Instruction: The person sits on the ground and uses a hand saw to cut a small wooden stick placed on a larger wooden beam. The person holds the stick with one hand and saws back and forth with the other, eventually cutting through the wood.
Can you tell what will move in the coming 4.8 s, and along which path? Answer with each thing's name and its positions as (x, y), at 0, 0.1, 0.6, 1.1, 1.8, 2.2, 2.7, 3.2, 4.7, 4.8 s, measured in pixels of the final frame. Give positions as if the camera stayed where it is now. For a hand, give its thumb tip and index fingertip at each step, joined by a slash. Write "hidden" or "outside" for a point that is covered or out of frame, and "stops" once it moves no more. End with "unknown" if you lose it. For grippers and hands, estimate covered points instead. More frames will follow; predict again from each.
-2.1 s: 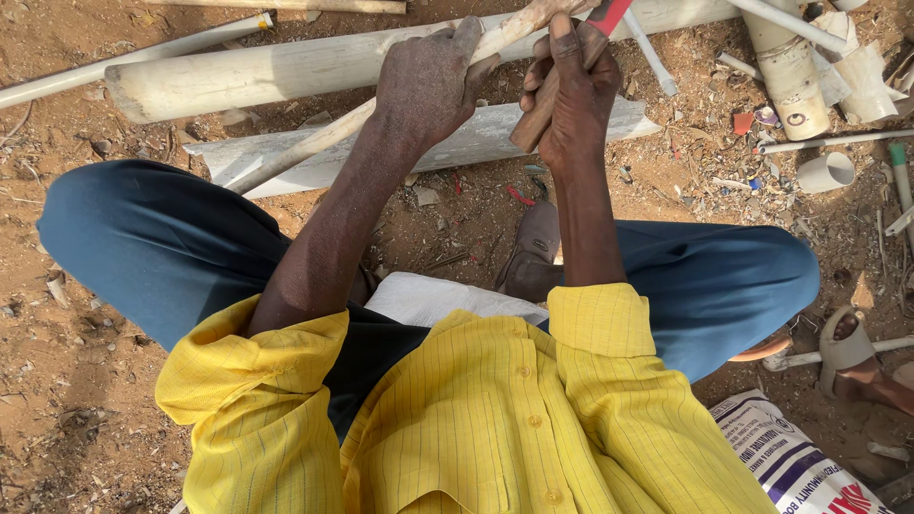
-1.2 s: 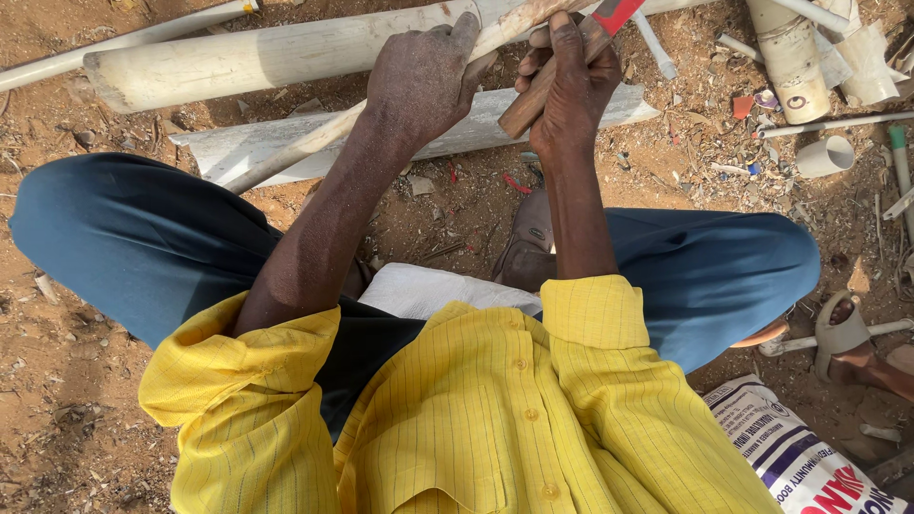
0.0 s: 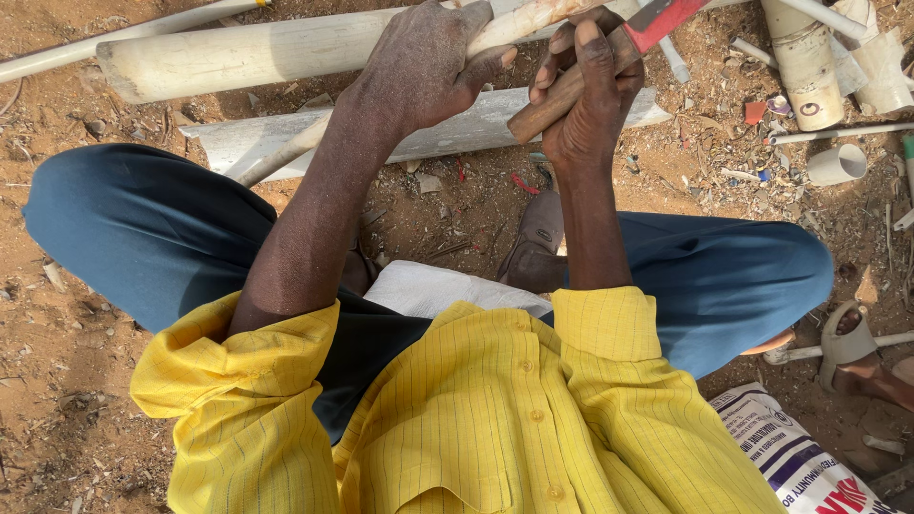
pale wooden stick: (393, 84) (390, 87) (394, 84) (398, 94) (391, 99) (412, 107) (430, 121) (365, 140) (325, 143) (320, 144)
red-bladed hand saw with wooden handle: (643, 29) (643, 26) (629, 31) (631, 32) (631, 60) (624, 68) (629, 75) (573, 152) (507, 113) (502, 117)
left hand: (507, 64)/(481, 35) (504, 60)/(477, 35) (500, 57)/(474, 19) (496, 75)/(480, 22) (504, 83)/(484, 42) (512, 90)/(495, 51) (503, 122)/(489, 96) (448, 126)/(429, 119) (422, 132)/(420, 109) (421, 131)/(423, 109)
right hand: (590, 37)/(581, 29) (588, 39)/(578, 28) (567, 37)/(563, 37) (570, 45)/(570, 46) (579, 65)/(580, 74) (595, 73)/(579, 73) (596, 69)/(584, 72) (562, 138)/(555, 143) (514, 149)/(515, 150) (507, 156)/(511, 160)

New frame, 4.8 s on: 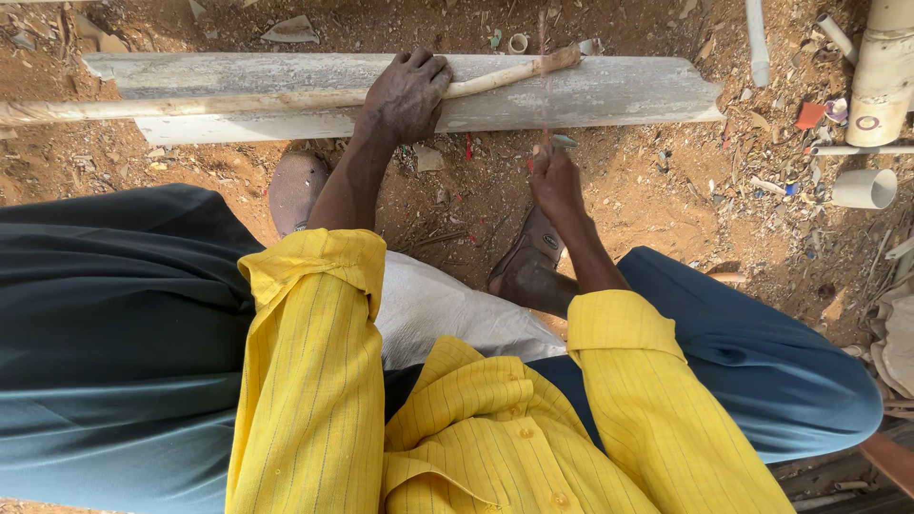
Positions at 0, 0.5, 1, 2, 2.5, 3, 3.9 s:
pale wooden stick: (293, 100) (286, 94) (283, 84) (269, 88) (270, 83) (268, 88) (322, 102)
red-bladed hand saw with wooden handle: (546, 97) (507, 129) (481, 118) (532, 112) (538, 123) (549, 103) (488, 133)
left hand: (436, 101)/(443, 68) (414, 100)/(405, 53) (400, 87)/(409, 58) (406, 96)/(407, 68) (397, 93)/(394, 63) (397, 99)/(391, 68) (408, 100)/(402, 82)
right hand: (541, 154)/(543, 155) (517, 169)/(528, 166) (512, 172)/(522, 168) (533, 156)/(536, 179) (532, 158)/(541, 168) (542, 153)/(545, 159) (503, 169)/(515, 175)

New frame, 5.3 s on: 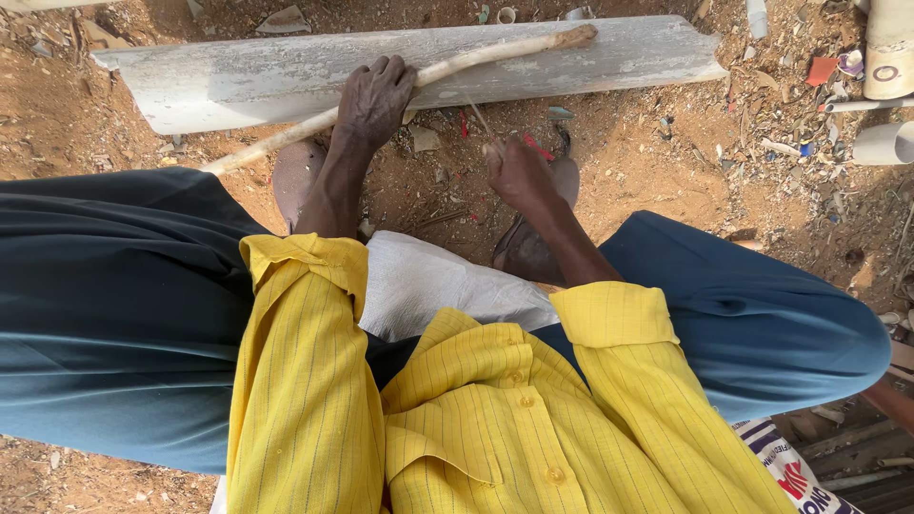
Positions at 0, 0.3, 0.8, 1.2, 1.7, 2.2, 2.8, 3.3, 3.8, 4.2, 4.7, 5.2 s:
pale wooden stick: (364, 104) (365, 101) (359, 102) (358, 106) (359, 104) (364, 100) (359, 98) (361, 105) (374, 85) (396, 76) (397, 84) (394, 85)
red-bladed hand saw with wooden handle: (477, 113) (557, 74) (515, 108) (458, 101) (465, 97) (476, 92) (541, 76) (493, 80) (505, 73) (474, 63) (535, 100) (521, 102)
left hand: (413, 89)/(407, 74) (411, 90)/(411, 74) (399, 84)/(426, 61) (400, 88)/(420, 69) (404, 87)/(416, 70) (403, 88)/(416, 65) (400, 87)/(412, 63) (379, 90)/(413, 63) (368, 91)/(375, 74) (398, 84)/(396, 69) (400, 92)/(397, 70) (403, 88)/(399, 79)
right hand: (499, 148)/(512, 153) (557, 121)/(565, 136) (517, 137)/(529, 148) (492, 149)/(504, 157) (492, 148)/(506, 152) (501, 142)/(513, 151) (528, 128)/(529, 144) (501, 130)/(513, 141) (503, 121)/(510, 145) (486, 122)/(498, 137) (534, 124)/(534, 142) (519, 130)/(519, 148)

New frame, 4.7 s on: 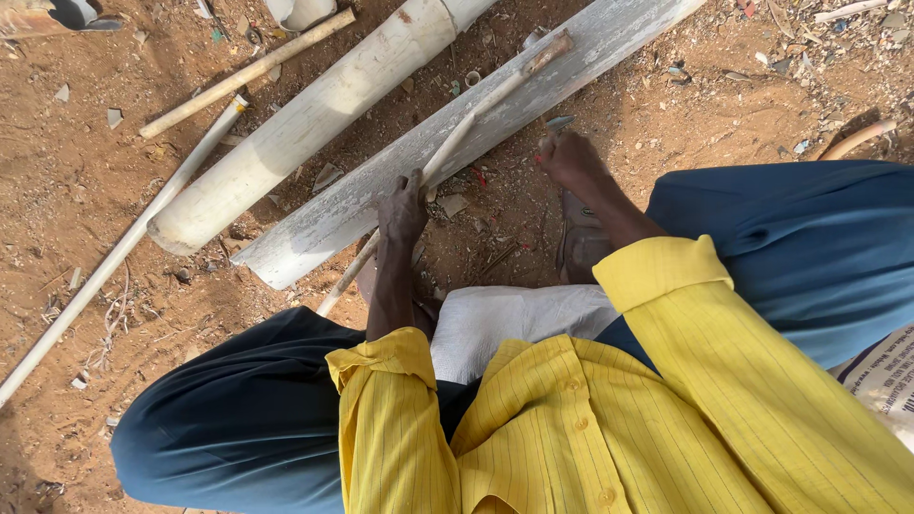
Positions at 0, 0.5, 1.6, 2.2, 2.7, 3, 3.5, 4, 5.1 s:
pale wooden stick: (421, 180) (418, 183) (415, 181) (406, 176) (405, 168) (399, 178) (428, 174) (439, 165) (434, 159)
red-bladed hand saw with wooden handle: (531, 126) (521, 134) (458, 161) (525, 107) (419, 189) (519, 133) (499, 123) (519, 112) (452, 158)
left hand: (425, 185)/(418, 170) (424, 181)/(421, 176) (423, 176)/(416, 193) (395, 203)/(383, 210) (380, 205)/(364, 212) (384, 206)/(370, 215) (402, 205)/(392, 218) (407, 204)/(397, 214) (401, 192)/(382, 213)
right hand: (541, 144)/(553, 157) (531, 156)/(542, 169) (495, 196)/(508, 197) (538, 149)/(552, 171) (464, 213)/(479, 215) (523, 155)/(523, 164) (509, 163)/(519, 176) (524, 152)/(545, 170) (489, 184)/(506, 184)

